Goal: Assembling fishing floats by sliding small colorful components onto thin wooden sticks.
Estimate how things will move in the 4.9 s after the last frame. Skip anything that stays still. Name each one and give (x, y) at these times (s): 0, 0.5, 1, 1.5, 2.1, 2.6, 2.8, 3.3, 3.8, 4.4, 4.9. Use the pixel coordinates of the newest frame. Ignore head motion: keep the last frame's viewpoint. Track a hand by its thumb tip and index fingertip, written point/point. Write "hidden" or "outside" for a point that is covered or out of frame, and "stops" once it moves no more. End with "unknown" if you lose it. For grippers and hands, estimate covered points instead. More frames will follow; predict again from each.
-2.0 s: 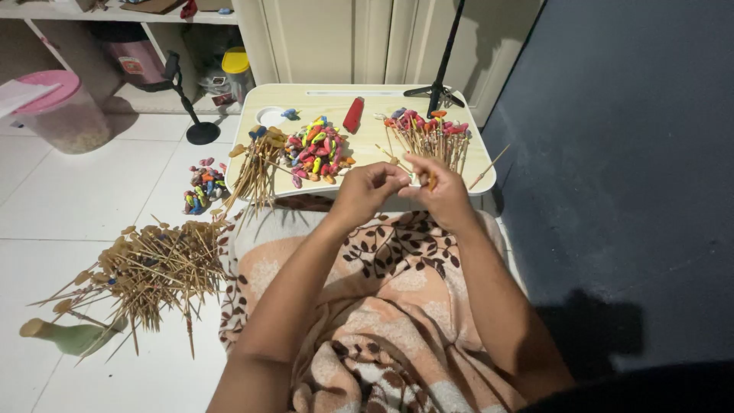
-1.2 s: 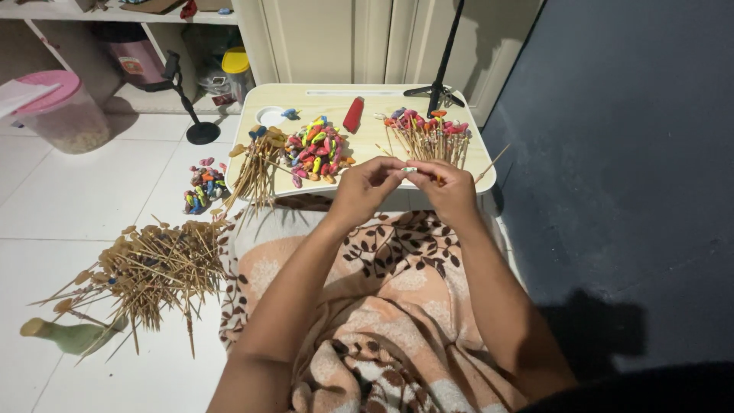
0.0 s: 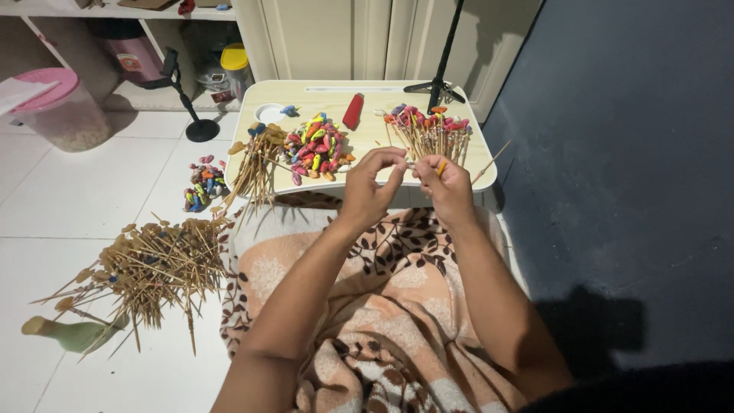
small white and lavender shell-like piece: (409, 165) (412, 163) (410, 162) (412, 158) (408, 164) (402, 167) (401, 169) (338, 127) (332, 159) (324, 198) (318, 211)
slim yellow-orange tool: (442, 169) (439, 170) (441, 169) (441, 170) (436, 175) (431, 176) (431, 174) (447, 167) (456, 155) hidden hidden
left hand: (405, 165)/(404, 161) (406, 164)/(409, 159) (411, 168)/(409, 155) (409, 163)/(410, 152) (406, 168)/(405, 163) (401, 175)/(399, 162) (403, 176)/(401, 162) (332, 132)/(329, 126) (299, 123)/(292, 120) (328, 198)/(328, 187) (320, 215)/(323, 208)
right hand: (419, 162)/(417, 166) (417, 164)/(414, 169) (418, 163)/(414, 155) (420, 161)/(416, 153) (414, 165)/(410, 162) (404, 170)/(404, 160) (404, 170)/(405, 166) (428, 160)/(428, 149) (439, 155)/(439, 147) (417, 154)/(415, 149) (416, 154)/(419, 157)

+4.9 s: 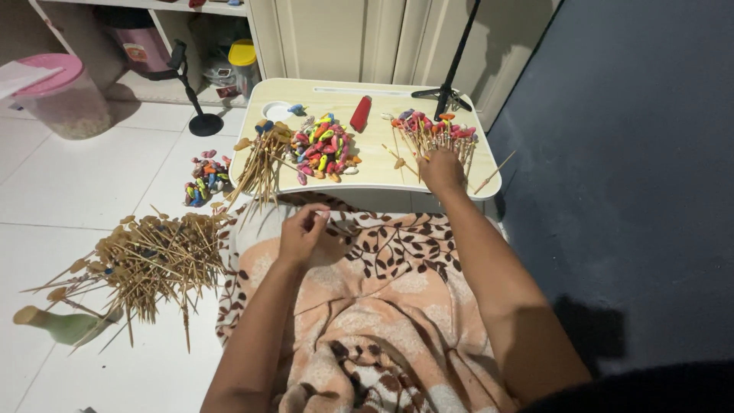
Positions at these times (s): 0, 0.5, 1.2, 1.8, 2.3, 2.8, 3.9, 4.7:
small white and lavender shell-like piece: (323, 213) (326, 215) (327, 215) (327, 216) (364, 182) (390, 176) (407, 190) (451, 209)
thin wooden stick with colorful beads: hidden hidden hidden (437, 138) (446, 192) (469, 176) (463, 207) (516, 310)
slim yellow-orange tool: hidden hidden hidden hidden (462, 180) (465, 190) hidden (490, 228)
left hand: (326, 218)/(329, 211) (327, 219)/(329, 213) (329, 219)/(331, 214) (329, 219)/(330, 214) (376, 186)/(375, 172) (395, 186)/(396, 165) (409, 198)/(409, 180) (445, 215)/(451, 195)
right hand: (424, 161)/(427, 164) (426, 158)/(430, 161) (426, 158)/(432, 159) (436, 145)/(435, 148) (443, 179)/(437, 177) (479, 168)/(446, 164) (413, 199)/(413, 189) (460, 235)/(460, 214)

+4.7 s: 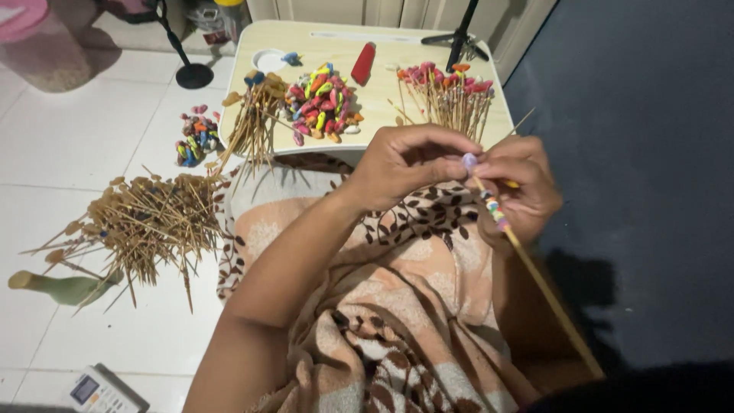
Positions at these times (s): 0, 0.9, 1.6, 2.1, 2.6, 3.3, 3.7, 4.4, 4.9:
small white and lavender shell-like piece: (469, 162) (484, 183) (480, 192) (478, 193) (482, 179) (438, 118) (429, 117) (424, 119) (427, 125)
thin wooden stick with colorful beads: (536, 275) (536, 283) (529, 293) (527, 290) (540, 274) (582, 39) (552, 85) (534, 117) (519, 166)
slim yellow-orange tool: (513, 185) (533, 218) (533, 226) (531, 225) (535, 209) (459, 124) (462, 138) (455, 138) (446, 140)
left hand: (462, 169)/(469, 146) (472, 189)/(484, 162) (469, 197)/(483, 171) (467, 201)/(479, 175) (468, 185)/(480, 163) (441, 130)/(438, 102) (433, 127)/(431, 105) (429, 126)/(432, 105) (432, 136)/(437, 111)
right hand: (478, 192)/(478, 168) (512, 231)/(492, 205) (482, 222)/(480, 215) (497, 230)/(489, 213) (478, 198)/(487, 189) (455, 121)/(458, 121) (453, 129)/(445, 122) (440, 138)/(440, 129) (430, 146)/(436, 128)

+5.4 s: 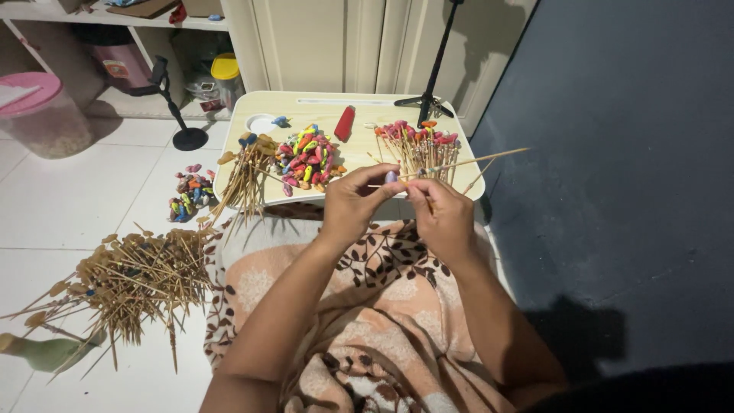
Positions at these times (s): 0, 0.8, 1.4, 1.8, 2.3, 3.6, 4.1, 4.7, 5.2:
small white and lavender shell-like piece: (391, 178) (400, 188) (399, 179) (399, 183) (401, 186) (392, 177) (395, 179) (394, 176) (407, 181)
thin wooden stick with colorful beads: (461, 163) (434, 232) (486, 192) (478, 204) (474, 232) hidden (448, 222) (466, 148) hidden
slim yellow-orange tool: (414, 197) (411, 197) hidden hidden hidden hidden hidden hidden (431, 188)
left hand: (401, 187)/(395, 167) (398, 197)/(403, 183) (405, 187)/(404, 175) (399, 183)/(401, 175) (414, 203)/(409, 176) (395, 180)/(392, 169) (402, 185)/(394, 174) (396, 179)/(383, 188) (405, 185)/(408, 156)
right hand: (411, 187)/(406, 187) (413, 205)/(411, 208) (407, 194)/(410, 190) (406, 194)/(406, 189) (405, 193)/(412, 180) (386, 190)/(394, 168) (393, 195)/(396, 176) (389, 191)/(408, 197) (407, 185)/(398, 163)

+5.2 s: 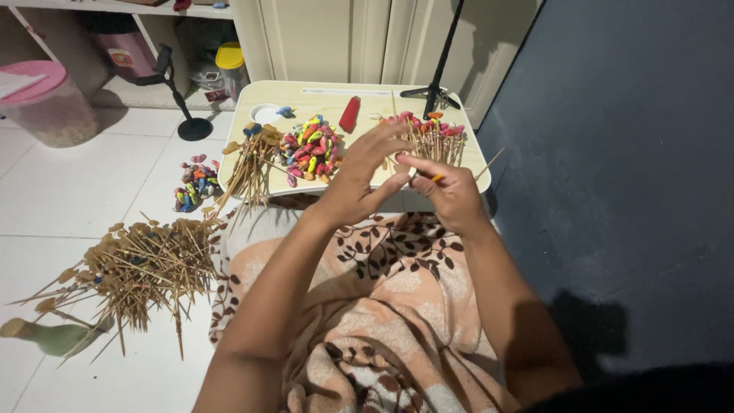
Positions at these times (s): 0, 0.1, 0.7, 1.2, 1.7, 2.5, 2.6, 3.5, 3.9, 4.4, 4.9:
small white and lavender shell-like piece: (412, 172) (414, 172) (420, 172) (434, 157) (431, 155) (428, 157) (428, 157) (404, 169) (403, 182) (412, 161) (409, 172)
slim yellow-orange tool: (436, 179) (441, 178) (443, 170) (460, 161) (457, 163) (455, 164) (455, 164) (427, 177) (426, 182) (443, 178) (447, 176)
left hand: (409, 175)/(413, 146) (411, 177)/(415, 152) (420, 184)/(423, 165) (403, 163)/(412, 157) (276, 137)/(267, 127) (265, 145)/(256, 138) (262, 138)/(256, 132) (402, 176)/(398, 169) (398, 180)/(391, 170) (410, 168)/(406, 155) (402, 174)/(403, 170)
right hand: (411, 175)/(403, 153) (416, 175)/(409, 159) (427, 174)/(427, 171) (437, 157)/(439, 152) (433, 157)/(437, 152) (429, 160)/(431, 154) (427, 160)/(430, 153) (404, 170)/(405, 168) (413, 180)/(401, 183) (419, 169)/(412, 165) (407, 180)/(426, 169)

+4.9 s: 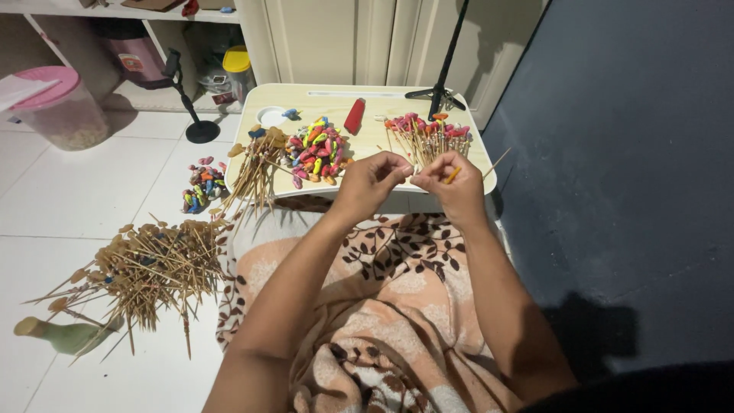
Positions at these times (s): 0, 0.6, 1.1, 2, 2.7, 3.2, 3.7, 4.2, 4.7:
right hand: (412, 179)/(431, 168) (418, 175)/(421, 165) (416, 173)/(423, 147) (412, 174)/(420, 165) (417, 170)/(421, 165) (423, 165)/(420, 159) (422, 164)/(420, 159) (429, 161)/(423, 161) (420, 164)/(419, 159)

